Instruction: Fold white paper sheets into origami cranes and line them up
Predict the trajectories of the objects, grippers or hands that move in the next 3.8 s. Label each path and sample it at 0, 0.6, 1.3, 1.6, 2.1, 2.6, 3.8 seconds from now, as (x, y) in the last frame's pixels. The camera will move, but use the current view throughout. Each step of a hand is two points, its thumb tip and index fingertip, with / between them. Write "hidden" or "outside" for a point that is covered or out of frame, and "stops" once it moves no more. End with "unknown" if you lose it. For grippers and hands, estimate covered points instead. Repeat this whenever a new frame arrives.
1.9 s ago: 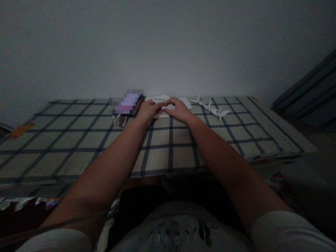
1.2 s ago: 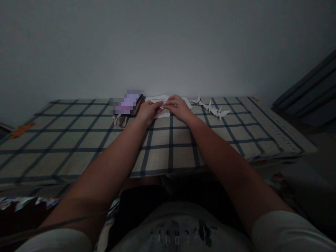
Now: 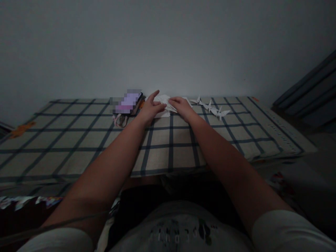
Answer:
left hand: (166, 107)/(160, 92) (166, 103)/(164, 100) (165, 103)/(163, 100) (165, 104)/(164, 99) (166, 105)/(165, 99) (166, 103)/(165, 104) (169, 105)/(165, 110)

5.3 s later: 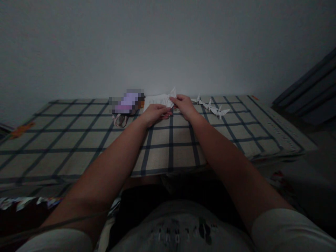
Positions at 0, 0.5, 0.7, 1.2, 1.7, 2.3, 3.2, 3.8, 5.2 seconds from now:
white origami paper crane: (172, 99) (171, 99) (171, 100) (168, 104) (166, 109) (167, 110) (166, 112) (166, 110) (163, 103)
left hand: (172, 108)/(170, 111) (172, 111)/(170, 112) (170, 105)/(169, 109) (167, 102)/(164, 106) (165, 102)/(163, 106) (167, 103)/(165, 105) (169, 106)/(165, 109) (167, 103)/(165, 106) (162, 103)/(163, 98)
right hand: (169, 98)/(173, 103) (169, 97)/(173, 102) (168, 98)/(170, 103) (165, 102)/(167, 104) (164, 105)/(166, 107) (167, 102)/(169, 104) (165, 100)/(169, 105) (167, 94)/(169, 104) (167, 106)/(163, 99)

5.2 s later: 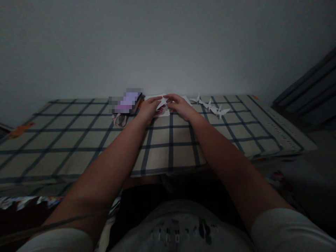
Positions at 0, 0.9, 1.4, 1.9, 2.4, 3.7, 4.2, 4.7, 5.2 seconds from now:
left hand: (162, 102)/(164, 98) (163, 103)/(163, 97) (164, 106)/(163, 96) (168, 108)/(167, 101) (166, 106)/(164, 104) (167, 107)/(164, 108) (165, 102)/(160, 107) (165, 101)/(158, 107) (162, 99)/(160, 101)
right hand: (167, 106)/(163, 98) (166, 106)/(164, 105) (167, 105)/(166, 105) (168, 103)/(167, 104) (167, 103)/(167, 104) (167, 103)/(168, 105) (165, 104)/(167, 108) stops

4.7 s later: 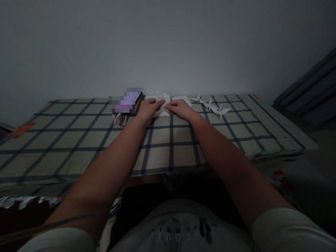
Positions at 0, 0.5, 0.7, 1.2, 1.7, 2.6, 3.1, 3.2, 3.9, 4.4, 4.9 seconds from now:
white origami paper crane: (162, 102) (159, 100) (158, 99) (153, 98) (156, 99) (158, 99) (161, 101) (161, 102) (163, 102) stops
left hand: (165, 101)/(158, 107) (163, 98)/(160, 100) (162, 97)/(159, 99) (157, 93)/(153, 98) (160, 95)/(156, 100) (161, 96)/(157, 100) (166, 99)/(162, 99) (164, 98)/(161, 99) (164, 97)/(158, 101) (164, 102)/(163, 101) (165, 102)/(163, 98)
right hand: (164, 107)/(167, 111) (165, 106)/(165, 109) (164, 104)/(166, 109) (166, 104)/(167, 107) (166, 103)/(169, 106) (165, 102)/(168, 105) (165, 102)/(168, 107) (165, 103)/(168, 108) (166, 101)/(167, 103) stops

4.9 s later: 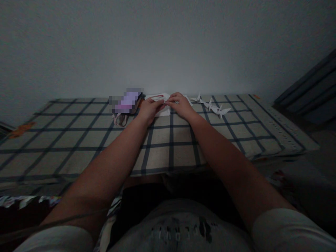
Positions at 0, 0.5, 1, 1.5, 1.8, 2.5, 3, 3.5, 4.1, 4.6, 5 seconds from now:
white origami paper crane: (164, 102) (164, 100) (164, 99) (165, 99) (166, 100) (166, 100) (167, 100) (167, 103) (169, 99) (170, 95) (172, 94)
left hand: (165, 102)/(163, 98) (167, 103)/(165, 98) (167, 101)/(165, 97) (166, 100)/(161, 93) (167, 100)/(166, 100) (167, 101)/(166, 102) (168, 102)/(166, 101) (166, 100)/(164, 102) (169, 101)/(167, 105) (172, 105)/(170, 108) (173, 105)/(170, 108)
right hand: (165, 103)/(166, 104) (167, 101)/(168, 102) (167, 99)/(170, 100) (167, 101)/(168, 98) (167, 99)/(168, 101) (166, 100)/(169, 102) (166, 101)/(167, 103) (166, 103)/(168, 106) (168, 99)/(171, 104) (169, 97)/(172, 102) (170, 95)/(173, 101)

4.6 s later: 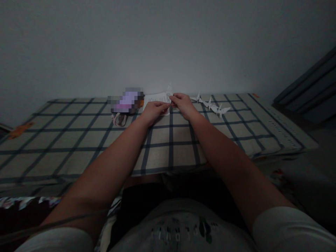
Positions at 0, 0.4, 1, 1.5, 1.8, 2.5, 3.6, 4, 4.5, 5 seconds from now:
white origami paper crane: (170, 94) (171, 94) (171, 94) (169, 95) (166, 99) stops
left hand: (172, 105)/(170, 107) (172, 105)/(170, 107) (172, 107)/(170, 109) (171, 104)/(169, 106) (165, 100)/(163, 97) (166, 101)/(165, 99) (164, 104)/(164, 97) (165, 101)/(165, 98) stops
right hand: (169, 96)/(172, 102) (169, 94)/(172, 100) (171, 93)/(174, 99) (168, 96)/(172, 101) (166, 99)/(169, 102) (167, 96)/(166, 100) (168, 100)/(168, 98) (167, 101)/(164, 98) stops

